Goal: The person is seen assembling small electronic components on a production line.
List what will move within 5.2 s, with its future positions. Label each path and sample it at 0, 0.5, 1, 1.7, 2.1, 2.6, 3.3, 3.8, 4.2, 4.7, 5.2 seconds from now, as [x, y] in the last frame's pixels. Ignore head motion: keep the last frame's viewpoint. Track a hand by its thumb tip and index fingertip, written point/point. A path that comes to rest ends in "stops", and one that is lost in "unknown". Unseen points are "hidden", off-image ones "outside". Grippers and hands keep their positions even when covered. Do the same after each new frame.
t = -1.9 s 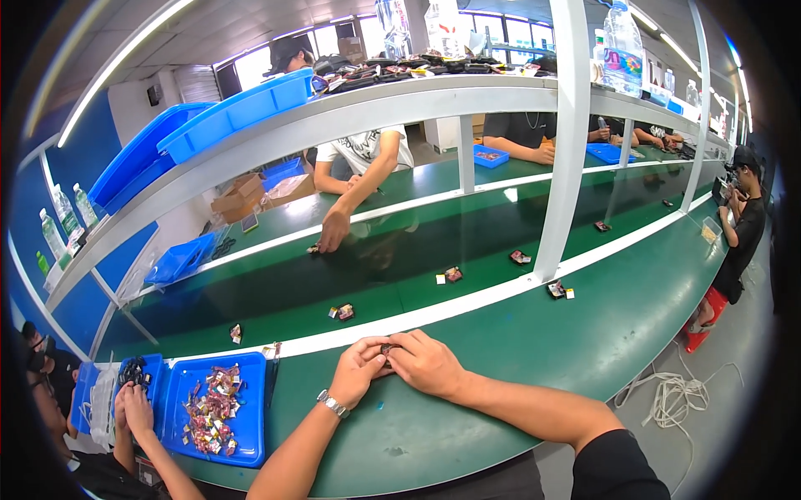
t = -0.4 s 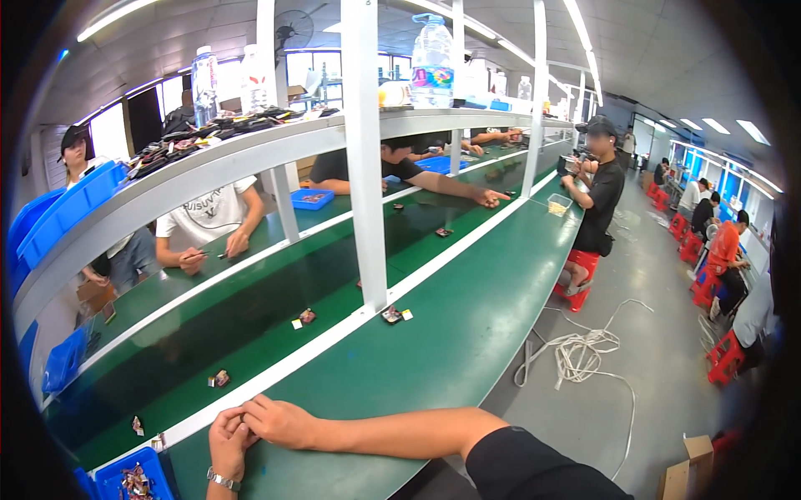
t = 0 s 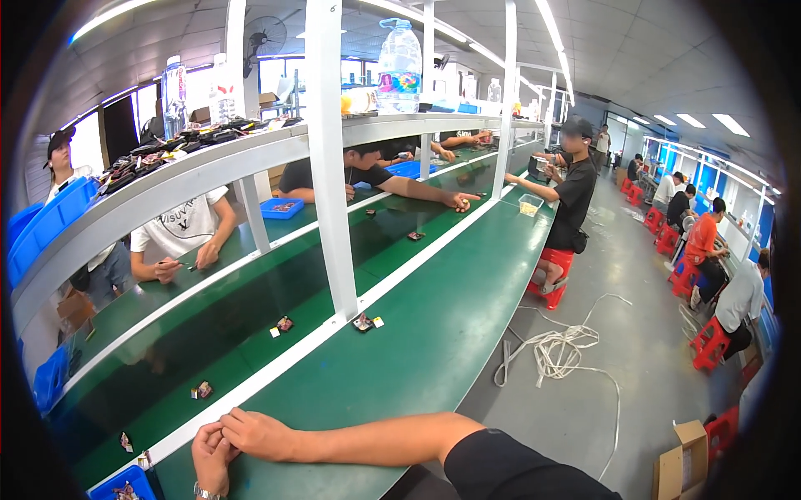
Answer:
small black casing with wired circuit board: hidden [210, 434] [207, 442] [245, 351] stops
small black casing with wired circuit board: [284, 325] [284, 325] [284, 325] [295, 318] [301, 314] [236, 445] [246, 440] [237, 442] [237, 440] [234, 439] [251, 441]
left hand: [225, 439]/[221, 426] [227, 440]/[224, 424] [228, 442]/[224, 426] [223, 443]/[223, 434] [223, 440]/[223, 433] [209, 436]/[227, 427] [227, 443]/[229, 426] [234, 456]/[228, 433] [238, 454]/[230, 430] [232, 446]/[228, 428] [233, 449]/[234, 430]
right hand: [238, 440]/[232, 432] [233, 431]/[227, 420] [231, 437]/[227, 431] [294, 320]/[297, 305] [302, 313]/[306, 301] [241, 451]/[201, 416] [250, 444]/[234, 437] [241, 451]/[240, 448] stops

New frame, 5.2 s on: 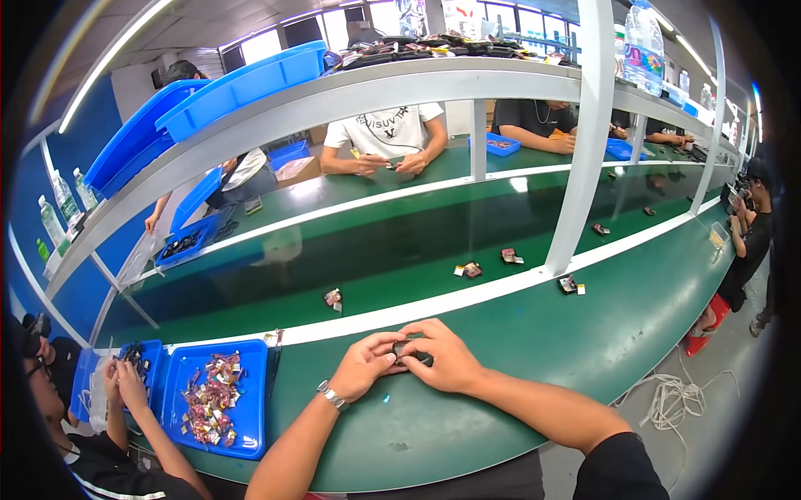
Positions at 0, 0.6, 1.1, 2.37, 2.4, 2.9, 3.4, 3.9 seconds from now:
left hand: [392, 356]/[403, 337] [386, 345]/[387, 332] [383, 344]/[382, 341] [392, 348]/[396, 334] [391, 348]/[395, 335] [390, 348]/[392, 336] [390, 343]/[394, 330] [395, 343]/[399, 331]
right hand: [408, 361]/[403, 354] [403, 351]/[404, 347] [399, 352]/[398, 349] [404, 356]/[399, 348] [403, 356]/[398, 348] [400, 358]/[392, 349] [405, 348]/[405, 338] [409, 349]/[408, 343]

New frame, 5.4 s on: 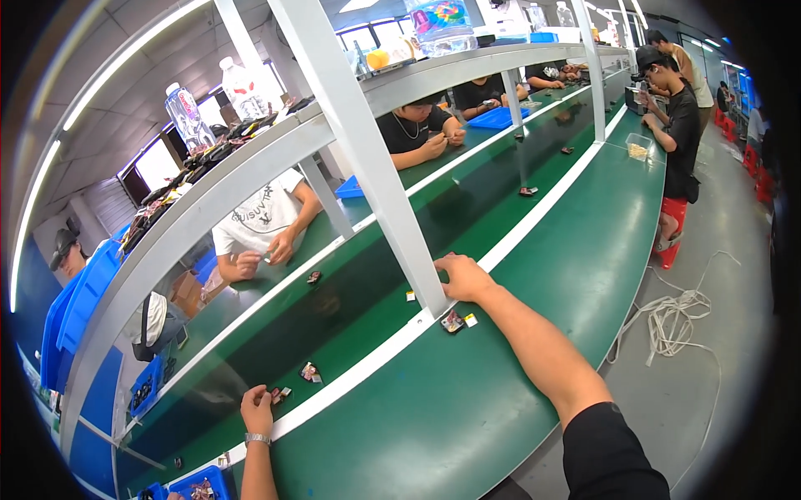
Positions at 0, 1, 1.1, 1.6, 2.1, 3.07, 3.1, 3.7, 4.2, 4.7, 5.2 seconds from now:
small black casing with wired circuit board: hidden [492, 285] [453, 347] [256, 485] [253, 471] [228, 458] [226, 459] [200, 470] [208, 465] stops
small black casing with wired circuit board: [310, 372] [310, 372] [310, 372] [310, 372] [347, 341] [327, 351] [323, 362] [307, 469] stops
left hand: [265, 395]/[263, 389] [269, 393]/[266, 384] [261, 395]/[260, 388] [306, 444]/[322, 438] [284, 449]/[288, 436] [288, 438]/[283, 423] [289, 437]/[285, 423] [290, 438]/[284, 422] [297, 442]/[293, 423] stops
right hand: [437, 285]/[433, 268] [517, 284]/[514, 256] [498, 335]/[488, 304] [334, 457]/[292, 434] [344, 354]/[349, 323] [338, 366]/[330, 333] [335, 372]/[327, 338] [299, 437]/[288, 423] [302, 435]/[296, 430] [305, 439]/[300, 437] [309, 443]/[299, 439]

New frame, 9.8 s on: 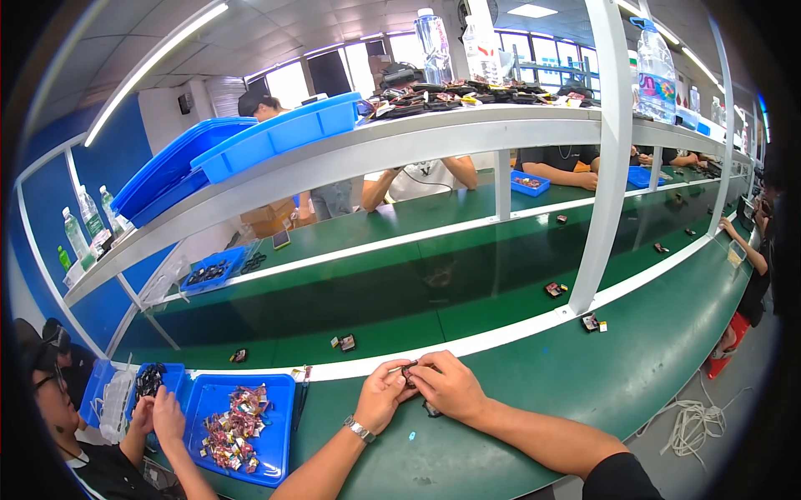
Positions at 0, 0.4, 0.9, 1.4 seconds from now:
small black casing with wired circuit board: [409, 374] [413, 371] [445, 318] [469, 303]
left hand: [403, 376]/[407, 362] [405, 375]/[408, 362] [402, 365]/[396, 344] [419, 375]/[424, 366]
right hand: [417, 379]/[418, 373] [416, 377]/[417, 372] [445, 321]/[445, 310] [438, 400]/[453, 367]

